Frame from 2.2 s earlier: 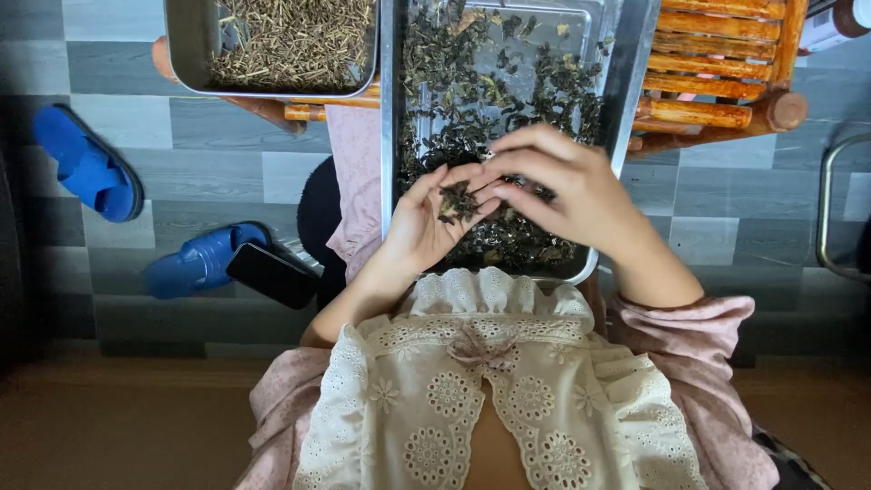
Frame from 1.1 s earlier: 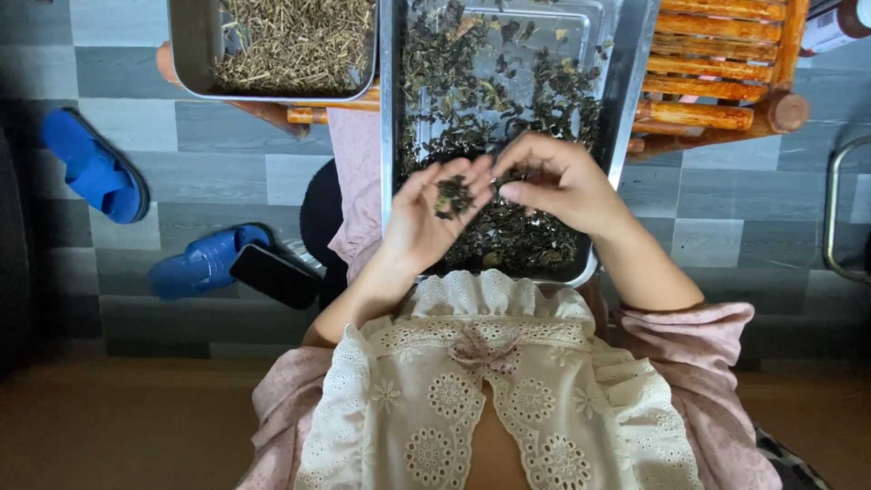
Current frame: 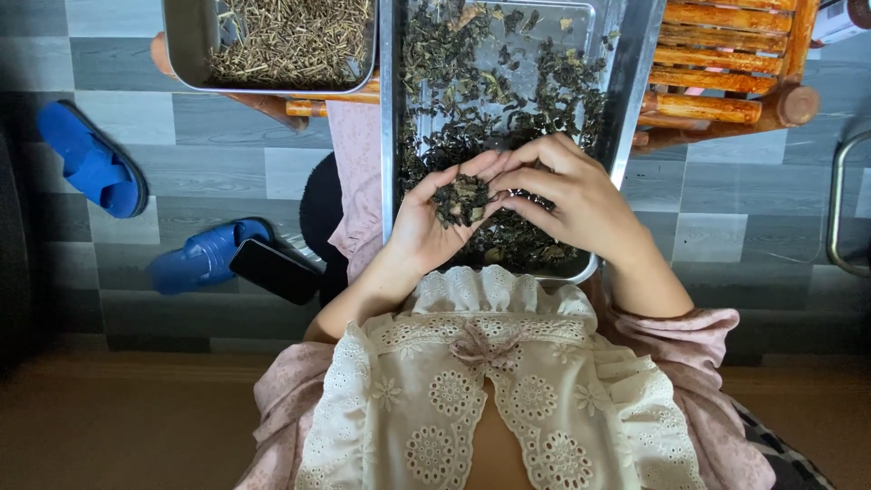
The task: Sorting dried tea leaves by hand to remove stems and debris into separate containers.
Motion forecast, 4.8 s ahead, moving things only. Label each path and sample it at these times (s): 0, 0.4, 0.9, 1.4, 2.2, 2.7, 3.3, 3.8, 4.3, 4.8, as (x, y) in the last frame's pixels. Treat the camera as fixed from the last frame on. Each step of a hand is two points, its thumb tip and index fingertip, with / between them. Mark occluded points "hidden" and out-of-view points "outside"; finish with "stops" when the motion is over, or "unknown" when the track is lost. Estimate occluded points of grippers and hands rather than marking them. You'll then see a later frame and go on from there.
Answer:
handful of dried tea leaves: (461, 200) (451, 199) (417, 182) (429, 187) (463, 199) (459, 194) (462, 190) (462, 189) (472, 184) (460, 193)
white dish with orange-patterned rim: hidden hidden hidden hidden hidden hidden outside (767, 31) (756, 37) (756, 37)
left hand: (455, 170)/(492, 153) (445, 171)/(480, 151) (405, 152)/(435, 134) (417, 160)/(445, 143) (451, 163)/(487, 160) (444, 160)/(483, 155) (444, 155)/(488, 144) (442, 156)/(487, 136) (453, 151)/(499, 129) (446, 161)/(492, 136)
right hand: (503, 202)/(496, 190) (517, 187)/(509, 157) (477, 233)/(447, 201) (500, 185)/(494, 173) (513, 155)/(503, 141) unknown

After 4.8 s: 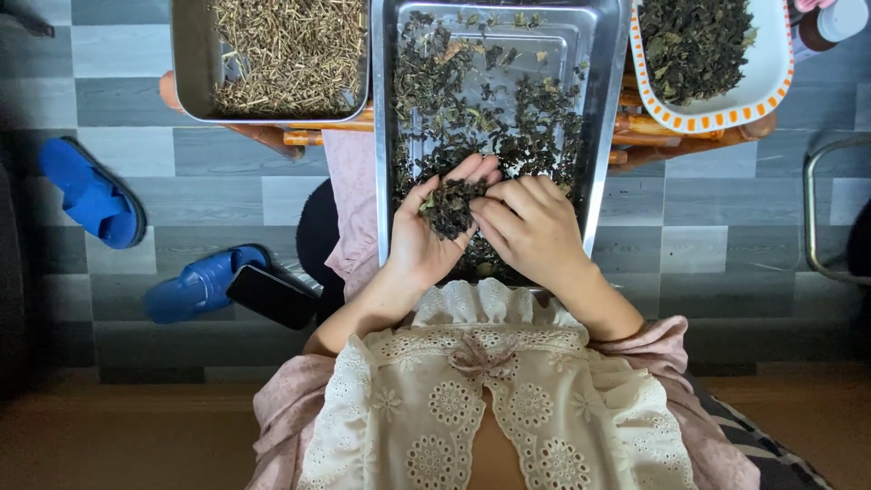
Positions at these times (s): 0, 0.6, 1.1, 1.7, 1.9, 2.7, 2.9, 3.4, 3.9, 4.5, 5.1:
right hand: (478, 207)/(478, 209) (477, 210)/(473, 203) (478, 207)/(475, 204) (485, 209)/(489, 206) (513, 198)/(510, 195) (501, 231)/(494, 236) (482, 237)/(479, 228) (484, 230)/(472, 216) (489, 231)/(474, 222) (492, 227)/(474, 214) (500, 219)/(488, 212)

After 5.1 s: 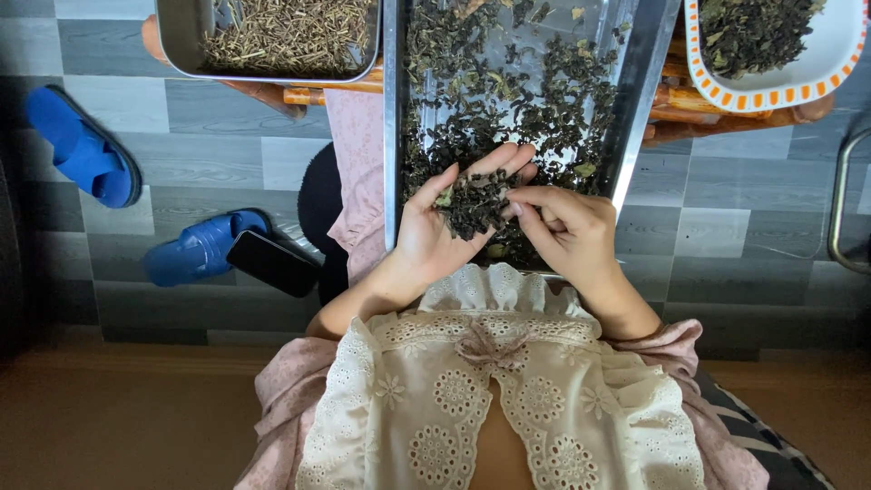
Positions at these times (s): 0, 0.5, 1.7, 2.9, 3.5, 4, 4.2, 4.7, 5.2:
handful of dried tea leaves: (474, 204) (472, 200) (462, 207) (479, 204) (479, 202) (476, 200) (473, 198) (466, 195) (461, 192)
left hand: (458, 165)/(513, 144) (453, 165)/(510, 144) (459, 167)/(513, 147) (464, 171)/(514, 156) (463, 168)/(516, 154) (460, 167)/(512, 153) (456, 164)/(509, 148) (453, 164)/(497, 146) (446, 164)/(484, 147)
right hand: (521, 203)/(508, 196) (520, 220)/(492, 219) (486, 205)/(480, 191) (539, 166)/(535, 162) (613, 176)/(605, 184) (581, 153)/(574, 180) (582, 147)/(577, 178) outside outside

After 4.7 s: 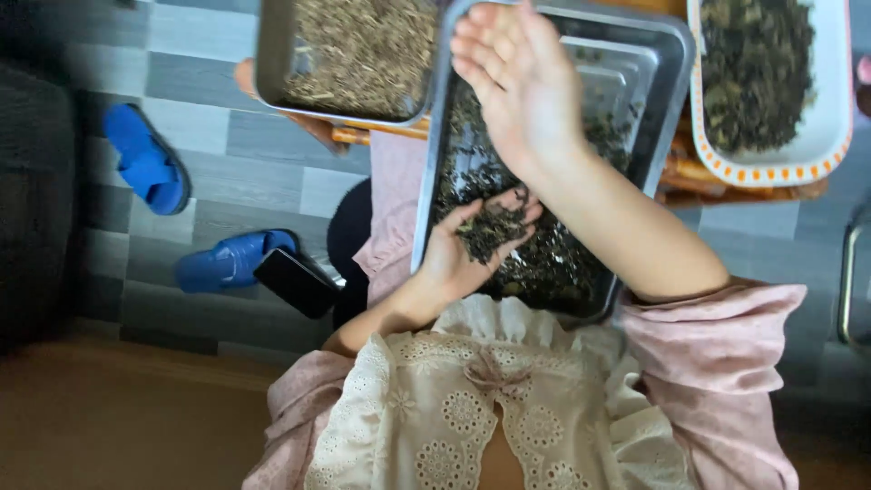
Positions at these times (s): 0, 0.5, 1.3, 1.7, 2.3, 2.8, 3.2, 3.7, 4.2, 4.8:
left hand: (483, 201)/(522, 191) (477, 201)/(511, 190) (481, 193)/(525, 180) (486, 197)/(521, 167) (480, 203)/(524, 177) (490, 210)/(532, 183) stops
right hand: (519, 9)/(477, 19) outside (610, 206)/(584, 169) (564, 204)/(541, 167) (535, 239)/(534, 214) (530, 232)/(521, 220) (527, 229)/(528, 227) (529, 228)/(529, 228) (533, 230)/(532, 231) (556, 227)/(550, 217)

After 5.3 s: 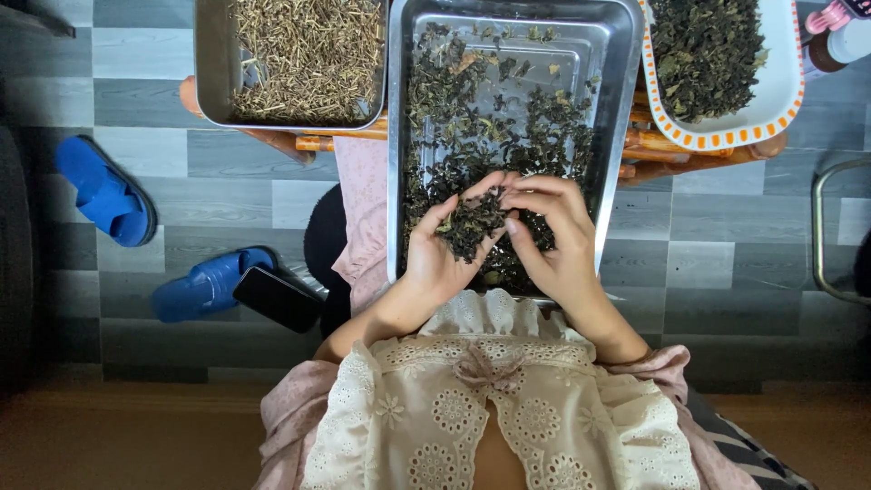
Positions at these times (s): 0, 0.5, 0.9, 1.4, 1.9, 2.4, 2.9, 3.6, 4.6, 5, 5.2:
handful of dried tea leaves: (471, 225) (472, 223) (469, 218) (463, 210) (465, 190) (465, 193) (466, 205) (476, 204) (484, 207) (472, 215) (470, 213)
left hand: (456, 195)/(498, 171) (455, 196)/(499, 174) (452, 194)/(494, 170) (449, 186)/(484, 164) (440, 172)/(474, 136) (405, 174)/(436, 126) (388, 201)/(419, 131) (408, 181)/(430, 122) (447, 173)/(482, 153) (459, 177)/(489, 167) (457, 170)/(489, 159)
right hand: (509, 214)/(508, 198) (512, 218)/(514, 181) (665, 152)/(688, 119) (694, 159)/(688, 165) (534, 175)/(496, 152) (522, 173)/(486, 143) (540, 191)/(491, 151) (537, 182)/(485, 146) (532, 178)/(513, 164) (561, 164)/(520, 152) (551, 165)/(521, 137)

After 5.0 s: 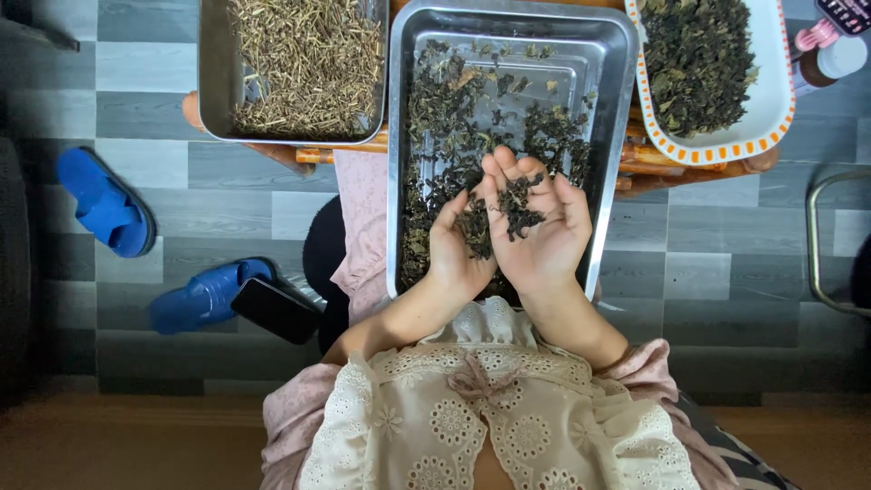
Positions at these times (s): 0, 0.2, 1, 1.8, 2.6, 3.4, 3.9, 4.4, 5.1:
handful of dried tea leaves: (475, 227) (473, 226) (469, 217) (452, 212) (445, 220) (446, 224) (459, 228) (463, 232) (462, 243)
small portion of dried tea leaves: (519, 204) (524, 203) (555, 172) hidden hidden hidden hidden hidden hidden
left hand: (462, 191)/(492, 180) (460, 183)/(492, 173) (458, 182)/(490, 162) (434, 175)/(472, 147) (430, 188)/(470, 152) (434, 192)/(479, 157) (443, 198)/(486, 168) (444, 200)/(488, 173) (452, 203)/(498, 175)
right hand: (562, 177)/(522, 166) (552, 179)/(524, 152) (602, 127)/(559, 106) (708, 144)/(702, 105) (467, 221)/(463, 206) (463, 223)/(454, 217) (481, 214)/(474, 207) (502, 198)/(499, 192) (471, 226)/(468, 222)

